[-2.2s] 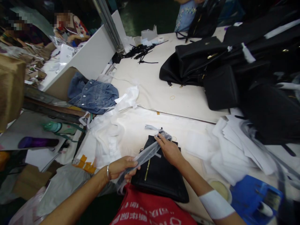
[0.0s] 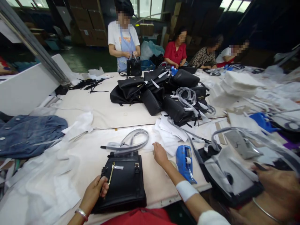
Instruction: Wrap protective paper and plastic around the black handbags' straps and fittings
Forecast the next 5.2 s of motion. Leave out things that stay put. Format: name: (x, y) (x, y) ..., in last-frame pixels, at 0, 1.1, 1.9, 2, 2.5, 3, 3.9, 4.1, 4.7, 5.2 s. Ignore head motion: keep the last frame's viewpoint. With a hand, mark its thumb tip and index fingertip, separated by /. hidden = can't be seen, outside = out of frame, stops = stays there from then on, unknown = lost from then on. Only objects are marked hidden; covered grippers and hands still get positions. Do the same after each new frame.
black handbag with gold zipper: (123, 182) (115, 194) (108, 192) (107, 192) (105, 191) (105, 190) stops
white protective paper sheet: (151, 144) (112, 158) (85, 180) (83, 180) (80, 185) (82, 182) (85, 183) (87, 183) (86, 181) (89, 178)
left hand: (108, 177)/(108, 182) (92, 177)/(97, 173) unknown
right hand: (155, 151)/(154, 146) (120, 158)/(122, 151) (87, 184)/(91, 171) (87, 182)/(93, 168) (85, 170)/(90, 169) (88, 167)/(94, 163) (92, 167)/(97, 162) (93, 167)/(98, 162) (92, 166)/(96, 162) (93, 171)/(93, 167)

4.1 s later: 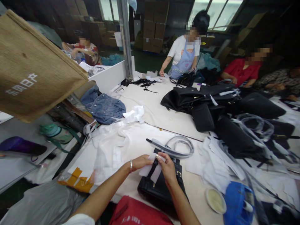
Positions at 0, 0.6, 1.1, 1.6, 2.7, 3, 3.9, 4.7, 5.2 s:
black handbag with gold zipper: (160, 182) (160, 183) (160, 181) (163, 183) (165, 178) (167, 181) (176, 185) stops
white protective paper sheet: (152, 167) (153, 165) (155, 164) (155, 164) (162, 164) (165, 165) (162, 170) (164, 172) (165, 169)
left hand: (155, 162)/(158, 163) (156, 162)/(160, 160) (155, 159)/(158, 159) (158, 163)/(161, 162) (158, 169)/(164, 165) (159, 170)/(165, 168) (167, 173)/(162, 167) (170, 176)/(165, 170) (169, 170)/(165, 169)
right hand: (159, 157)/(159, 154) (159, 156)/(159, 154) (162, 160)/(158, 156) (160, 160)/(161, 164) (165, 162)/(166, 165) (167, 163)/(166, 166) outside unknown

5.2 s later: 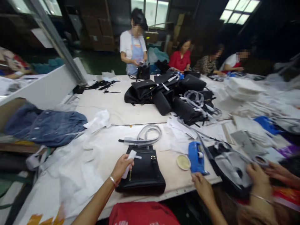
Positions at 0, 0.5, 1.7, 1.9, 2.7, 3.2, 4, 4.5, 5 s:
white protective paper sheet: (130, 161) (126, 162) (125, 164) (124, 163) (122, 164) (123, 165) (125, 166) (125, 164) (125, 164)
left hand: (133, 160)/(131, 161) (130, 160)/(128, 159) (125, 160)/(128, 163) (122, 162)/(126, 165) (126, 166)/(126, 164) unknown
right hand: (191, 176)/(191, 178) (134, 156)/(132, 159) (128, 154)/(128, 155) (130, 157)/(129, 155) (149, 171)/(147, 165) (203, 165)/(204, 171) (205, 183)/(204, 187) (129, 164)/(126, 166) (128, 162)/(127, 156)

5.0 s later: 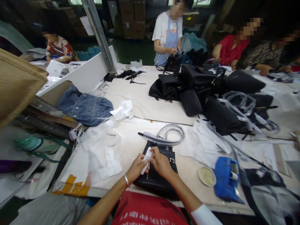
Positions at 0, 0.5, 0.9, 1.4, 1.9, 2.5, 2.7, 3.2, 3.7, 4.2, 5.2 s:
black handbag with gold zipper: (158, 171) (160, 164) (159, 165) (158, 167) (161, 172) (171, 173) (174, 174) (178, 176) (179, 175) (176, 170) (175, 172)
white protective paper sheet: hidden hidden hidden hidden hidden (194, 152) (191, 156) (200, 157) (195, 159) (188, 166) (188, 168)
left hand: (148, 160)/(147, 160) (145, 152)/(147, 157) (146, 151)/(150, 157) (147, 154)/(145, 158) (170, 162)/(167, 153) (186, 165)/(185, 166) (188, 163)/(186, 162) (189, 160)/(189, 162) (192, 161)/(192, 163) (186, 159)/(184, 152) (187, 157)/(185, 160)
right hand: (151, 159)/(151, 153) (146, 156)/(146, 146) (156, 150)/(151, 146) (170, 165)/(173, 158) (176, 163)/(174, 157) (191, 153)/(192, 158) (193, 162)/(195, 165) (215, 161)/(209, 159) (201, 156)/(195, 147) (191, 161)/(186, 157) (196, 161)/(192, 166)

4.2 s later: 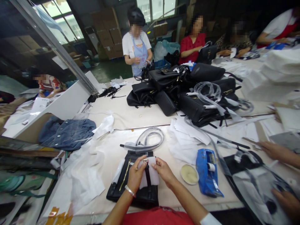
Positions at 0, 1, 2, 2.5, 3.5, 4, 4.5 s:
black handbag with gold zipper: (135, 178) (134, 181) (129, 183) (127, 186) (129, 184) (130, 183) (135, 181)
white protective paper sheet: (150, 171) (148, 173) (145, 174) (147, 175) (152, 171) (153, 170) (161, 166)
left hand: (146, 163)/(147, 157) (147, 161)/(147, 165) (146, 165)/(149, 161) (145, 165)/(149, 166) (151, 168)/(150, 167) (153, 165)/(151, 167) (159, 169)/(162, 167)
right hand: (152, 165)/(150, 162) (154, 164)/(153, 170) (148, 164)/(149, 163) (151, 160)/(153, 162) (154, 165)/(158, 169) (156, 162)/(158, 167) (161, 159)/(162, 165)

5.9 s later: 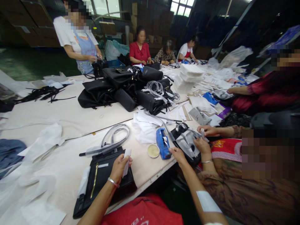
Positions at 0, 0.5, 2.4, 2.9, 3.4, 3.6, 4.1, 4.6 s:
black handbag with gold zipper: (106, 181) (105, 181) hidden hidden (91, 184) (98, 183) (101, 178) (102, 180)
white protective paper sheet: (127, 162) (126, 162) hidden hidden (111, 172) (116, 165) (117, 163) (119, 162)
right hand: (169, 149)/(171, 154) (172, 156)/(171, 159) unknown

